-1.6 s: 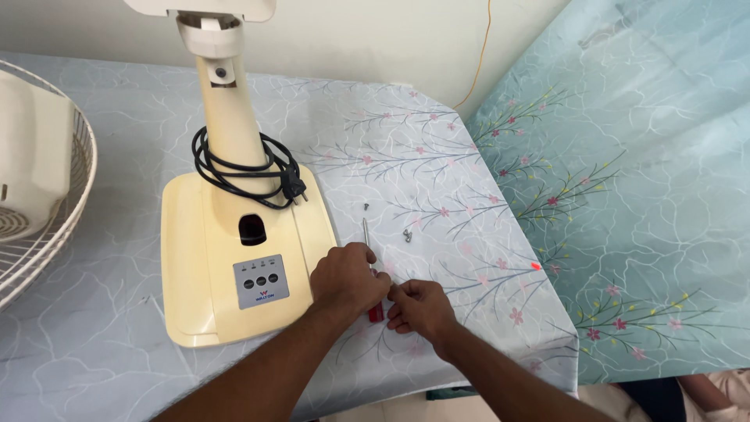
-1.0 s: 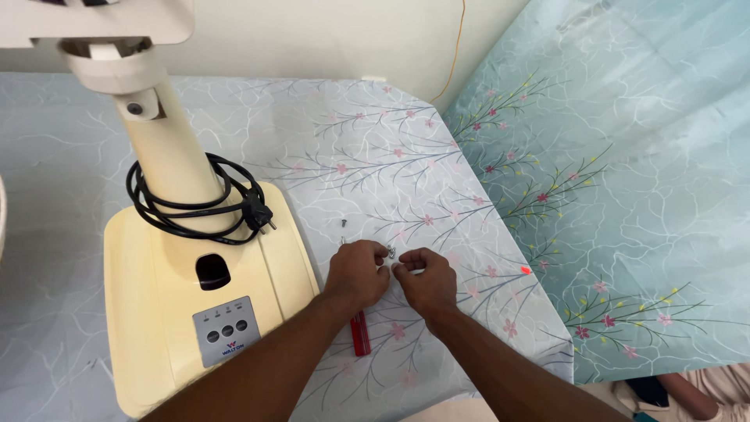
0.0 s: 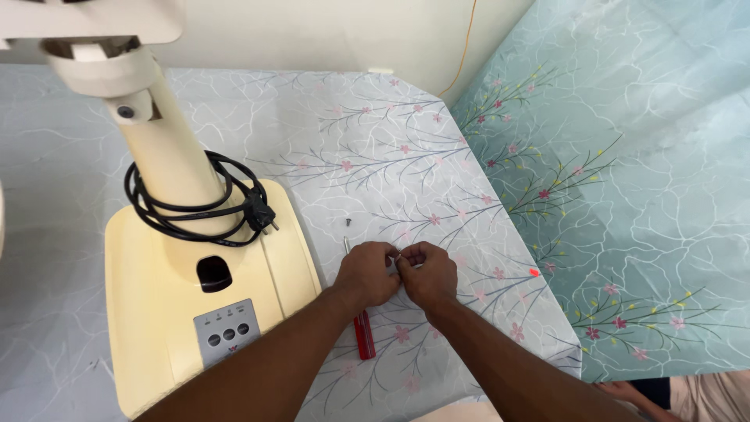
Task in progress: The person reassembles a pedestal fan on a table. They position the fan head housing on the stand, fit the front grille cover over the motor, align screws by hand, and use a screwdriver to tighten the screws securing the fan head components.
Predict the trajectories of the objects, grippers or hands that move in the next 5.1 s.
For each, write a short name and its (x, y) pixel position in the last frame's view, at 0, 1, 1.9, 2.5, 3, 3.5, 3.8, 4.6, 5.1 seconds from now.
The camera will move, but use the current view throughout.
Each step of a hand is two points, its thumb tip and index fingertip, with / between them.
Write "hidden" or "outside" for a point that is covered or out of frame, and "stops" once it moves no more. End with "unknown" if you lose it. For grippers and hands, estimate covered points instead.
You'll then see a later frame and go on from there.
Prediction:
small metal screw: (397, 257) (393, 277) (361, 295) (262, 220) (169, 152) (164, 38) outside outside outside
left hand: (396, 278)/(393, 258) (390, 289)/(388, 273) (364, 300)/(350, 289) (262, 230)/(254, 222) (152, 176)/(165, 163) (136, 75)/(154, 55) outside outside outside
right hand: (399, 261)/(403, 260) (397, 274)/(395, 273) (363, 292)/(368, 284) (270, 232)/(276, 214) (169, 167)/(193, 150) (156, 51)/(182, 45) outside outside outside

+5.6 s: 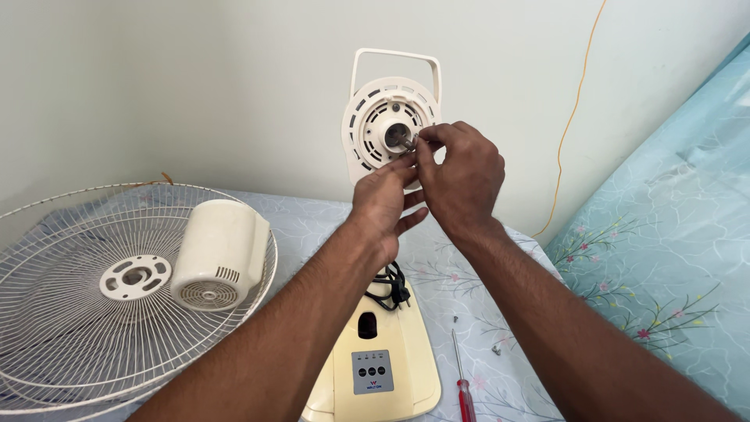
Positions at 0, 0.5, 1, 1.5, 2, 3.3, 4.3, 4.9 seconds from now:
left hand: (416, 167)/(424, 154) (409, 159)/(425, 156) (409, 161)/(424, 155) (409, 163)/(425, 160) (409, 163)/(423, 161) (414, 215)/(421, 204) (462, 322)/(464, 325) (444, 353)/(450, 373)
right hand: (420, 144)/(425, 139) (420, 144)/(427, 141) (417, 137)/(426, 145) (420, 143)/(424, 139) (417, 142)/(423, 138) (441, 209)/(447, 205) (493, 329)/(492, 336) (489, 369)/(490, 381)

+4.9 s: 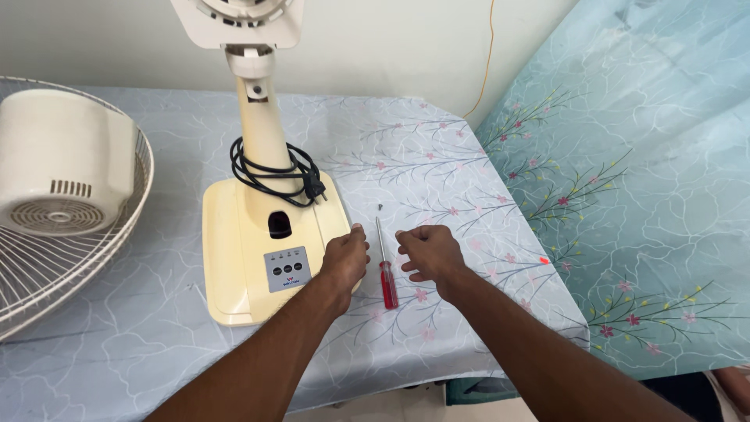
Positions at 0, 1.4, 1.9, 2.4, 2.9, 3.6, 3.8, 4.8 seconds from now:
red-handled screwdriver: (384, 264) (384, 266) (379, 247) (354, 220) (321, 201) (311, 141) (312, 107) (301, 20)
left hand: (357, 228)/(367, 246) (363, 246)/(378, 267) (345, 237)/(362, 248) (341, 211)/(354, 222) (315, 186)/(331, 185) (308, 122)/(325, 125) (305, 93)/(322, 94) (294, 12)/(318, 18)
right hand: (399, 236)/(403, 246) (386, 285)/(392, 285) (382, 268)/(388, 266) (366, 242)/(366, 243) (329, 224)/(332, 231) (307, 179)/(318, 174) (313, 138)/(322, 145) (299, 46)/(323, 65)

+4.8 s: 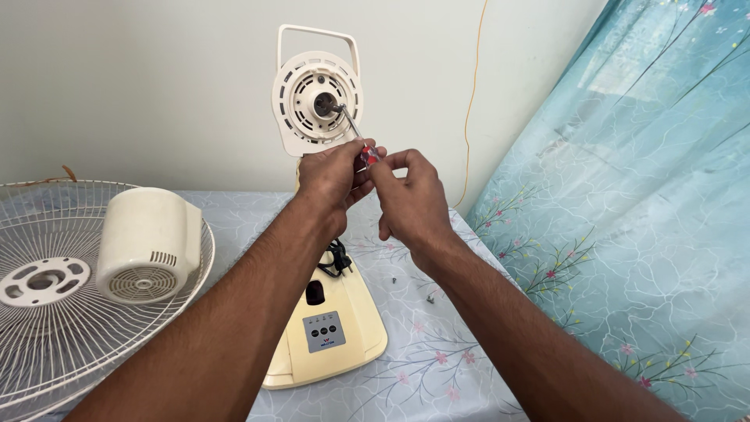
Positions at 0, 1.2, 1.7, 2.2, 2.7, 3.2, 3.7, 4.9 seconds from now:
red-handled screwdriver: (366, 149) (382, 124) (374, 135) (374, 135) (371, 130) (376, 127) (378, 123) (383, 105)
left hand: (360, 145)/(374, 147) (372, 121)/(382, 127) (371, 127)/(381, 136) (372, 130)/(378, 133) (367, 129)/(380, 134) (373, 124)/(379, 129) (374, 118)/(385, 125) (374, 103)/(388, 107)
right hand: (373, 163)/(380, 174) (386, 131)/(407, 143) (376, 147)/(373, 188) (399, 136)/(375, 170) (381, 137)/(385, 174) (395, 124)/(397, 155) (405, 120)/(391, 160) (395, 101)/(423, 127)

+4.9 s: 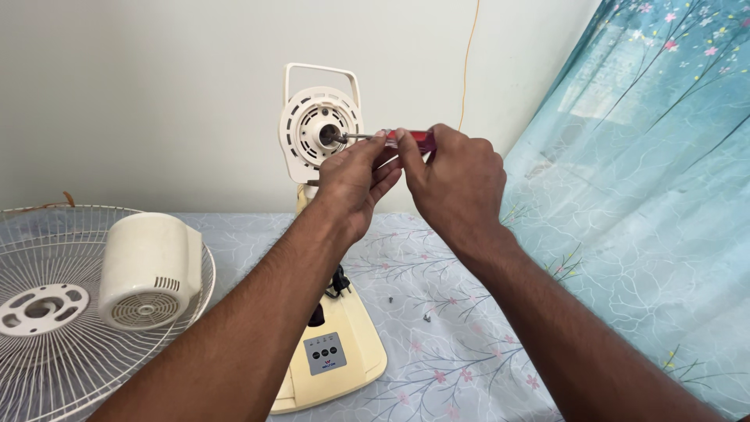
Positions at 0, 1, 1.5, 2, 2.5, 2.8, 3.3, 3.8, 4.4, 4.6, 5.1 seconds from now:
left hand: (379, 136)/(392, 139) (379, 134)/(393, 145) (388, 143)/(402, 149) (376, 141)/(391, 139) (382, 133)/(393, 145) (379, 138)/(394, 147) (378, 128)/(392, 140) (381, 140)/(396, 147) (381, 132)/(394, 144) (381, 132)/(392, 145) (347, 134)/(361, 140)
right hand: (402, 136)/(427, 159) (405, 137)/(424, 170) (417, 145)/(433, 176) (406, 157)/(410, 137) (399, 141)/(420, 176) (396, 139)/(420, 180) (400, 143)/(423, 145) (414, 131)/(410, 177) (399, 125)/(424, 156) (396, 131)/(427, 172) (397, 152)/(414, 163)

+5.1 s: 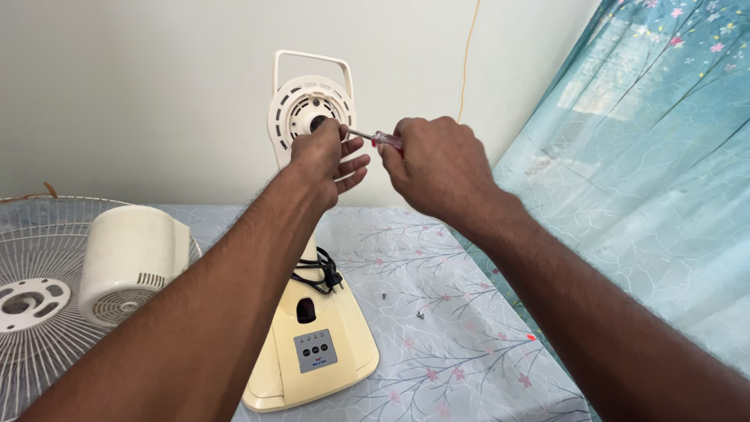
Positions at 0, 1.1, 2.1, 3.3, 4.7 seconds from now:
right hand: (388, 148)/(406, 159) (412, 132)/(391, 164) (401, 163)/(416, 143) (412, 148)/(402, 162) (402, 141)/(412, 155)

